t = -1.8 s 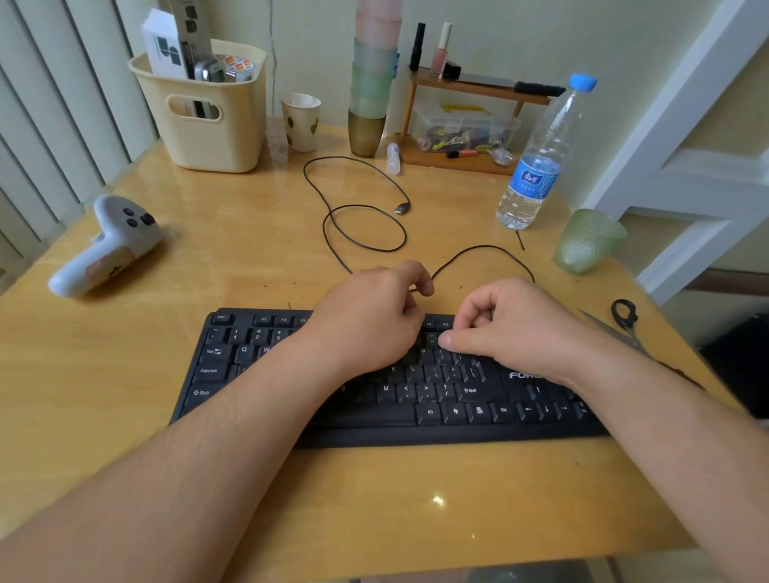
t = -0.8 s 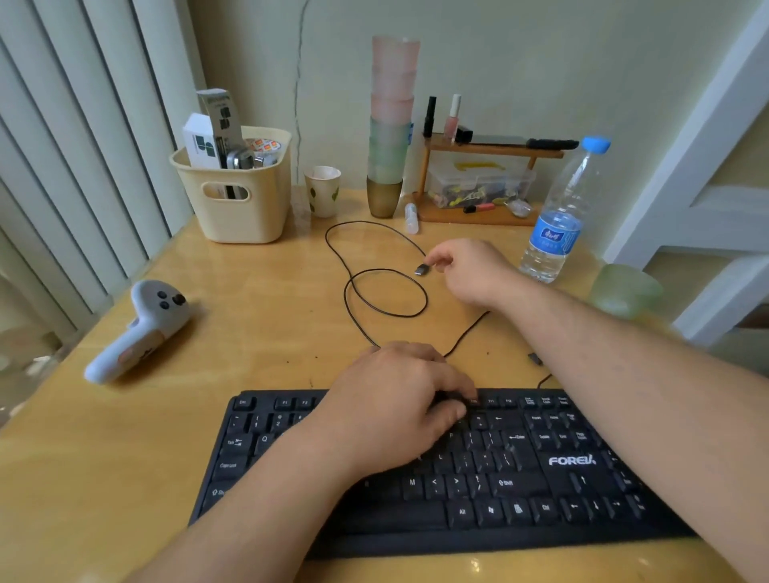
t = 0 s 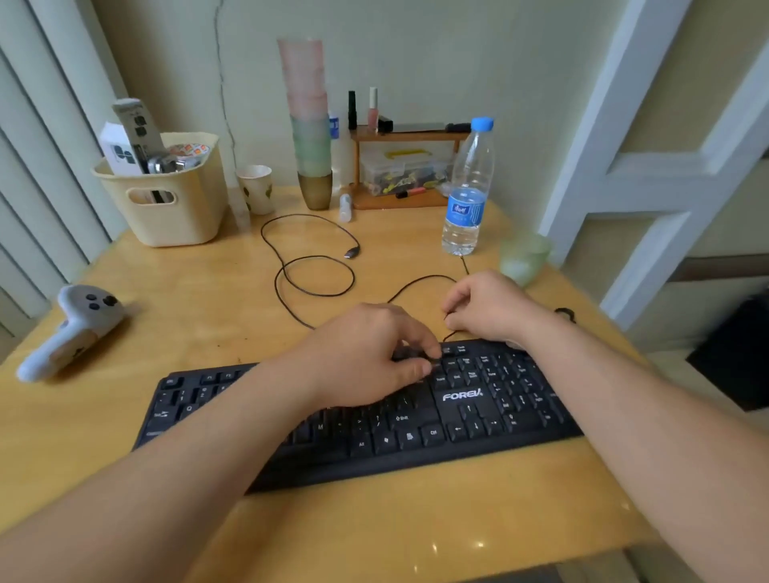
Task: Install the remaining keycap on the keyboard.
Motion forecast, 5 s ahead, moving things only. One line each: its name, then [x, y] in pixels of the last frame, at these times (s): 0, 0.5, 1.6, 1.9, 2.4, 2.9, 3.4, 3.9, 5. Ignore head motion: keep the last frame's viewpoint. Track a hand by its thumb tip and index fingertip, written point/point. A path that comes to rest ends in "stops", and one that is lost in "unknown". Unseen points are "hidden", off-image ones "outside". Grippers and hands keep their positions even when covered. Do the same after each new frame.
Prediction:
small black keycap: [459, 316] [487, 317] [485, 348] [487, 337] [492, 316] [499, 305] [519, 304] [531, 334] [528, 360]
left hand: [428, 363]/[440, 351] [472, 307]/[469, 293] [436, 304]/[440, 308] [461, 329]/[465, 330] [495, 329]/[498, 311] [492, 313]/[488, 308] [506, 307]/[509, 317] [488, 347]/[504, 334] [480, 350]/[496, 347]
right hand: [445, 325]/[442, 313] [482, 328]/[483, 292] [519, 306]/[516, 284] [473, 351]/[468, 345] [493, 307]/[482, 324] [498, 313]/[498, 294] [516, 315]/[507, 302] [529, 338]/[517, 331] [528, 365]/[527, 356]

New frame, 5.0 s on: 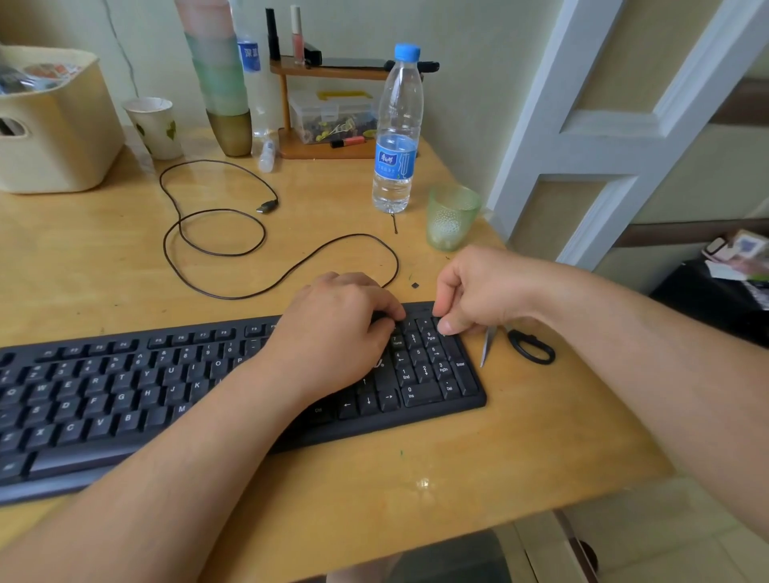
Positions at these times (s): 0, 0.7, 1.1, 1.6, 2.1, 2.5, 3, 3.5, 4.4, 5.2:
right hand: [441, 331]/[440, 321] [446, 321]/[442, 318] [443, 333]/[430, 314] [447, 314]/[444, 313] [442, 312]/[440, 313] [441, 312]/[439, 314] [442, 314]/[439, 315] [442, 311]/[439, 313] [433, 325]/[436, 321] [439, 316]/[434, 316]

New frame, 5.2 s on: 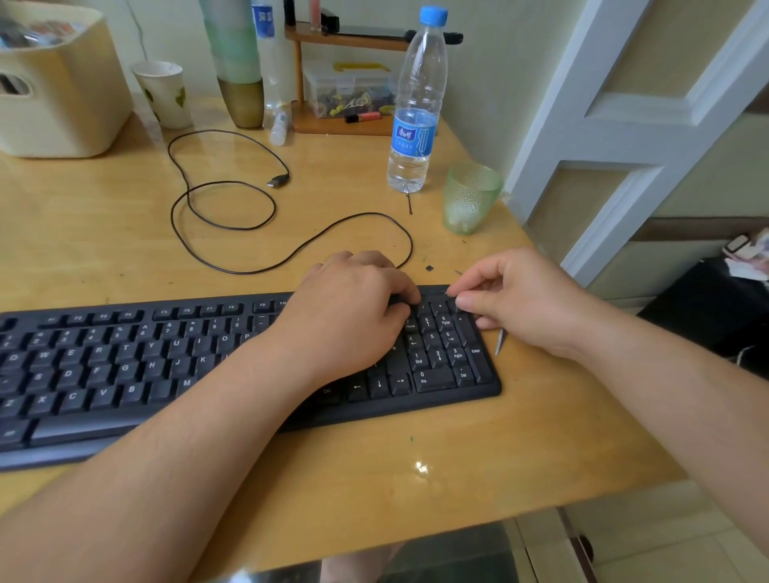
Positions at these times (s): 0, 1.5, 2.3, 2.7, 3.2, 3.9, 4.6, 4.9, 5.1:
small black keycap: hidden hidden hidden hidden hidden [278, 321] [253, 270] [249, 267] [242, 274]
left hand: [403, 299]/[421, 295] [403, 299]/[421, 295] [185, 317]/[213, 313] [222, 318]/[253, 309] [205, 302]/[245, 301] [201, 304]/[245, 300] [234, 282]/[233, 265] [223, 268]/[235, 267] [222, 269]/[232, 268]
right hand: [455, 301]/[450, 300] [452, 311]/[458, 298] [317, 298]/[295, 298] [307, 329]/[268, 311] [279, 307]/[281, 331] [275, 312]/[279, 317] [265, 276]/[256, 258] [265, 279]/[250, 243] [257, 291]/[241, 269]

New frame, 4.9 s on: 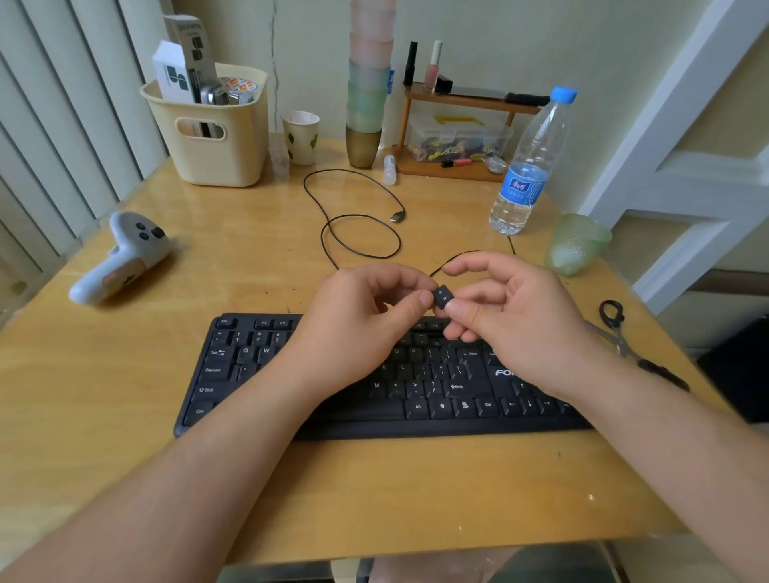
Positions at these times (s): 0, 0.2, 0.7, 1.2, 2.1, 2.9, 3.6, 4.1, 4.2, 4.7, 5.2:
small black keycap: [443, 296] [439, 301] [429, 300] [439, 336] stops
left hand: [427, 295]/[436, 296] [426, 296]/[432, 296] [421, 293]/[412, 265] [382, 296]/[402, 272] [386, 300]/[408, 276] [388, 302]/[408, 276] [391, 309]/[418, 302] [392, 311]/[420, 303] [393, 311]/[419, 303] [391, 311]/[418, 302] [391, 316]/[416, 307]
right hand: [449, 306]/[446, 277] [443, 315]/[440, 297] [423, 310]/[423, 304] [432, 338]/[433, 331] [432, 339]/[441, 339] [428, 339]/[439, 328] [435, 336]/[432, 336] [434, 336]/[437, 341] [433, 331]/[432, 338] [437, 328]/[435, 341] [443, 326]/[438, 343]

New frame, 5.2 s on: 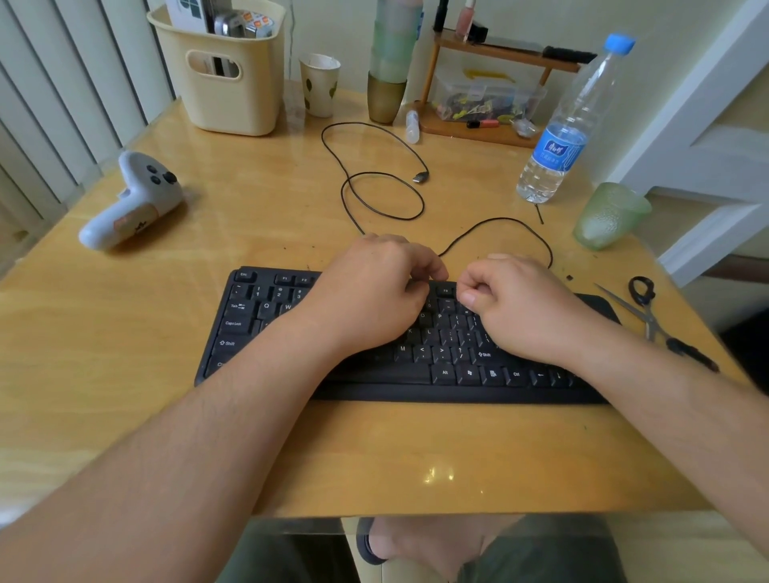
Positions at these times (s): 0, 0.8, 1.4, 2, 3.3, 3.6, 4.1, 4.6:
black wired keyboard: [431, 337] [431, 337] [431, 337] [431, 337] [431, 337] [431, 337] [423, 315] [417, 267]
left hand: [419, 279]/[446, 271] [419, 280]/[447, 269] [420, 278]/[446, 267] [419, 280]/[447, 270] [252, 409]/[277, 329] [203, 347]/[241, 311] [223, 369]/[208, 272] [251, 297]/[231, 233]
right hand: [471, 293]/[465, 309] [464, 285]/[464, 297] [460, 297]/[460, 303] [470, 279]/[481, 273] [549, 410]/[550, 324] [662, 356]/[671, 309] [589, 388]/[619, 314] [564, 325]/[595, 272]

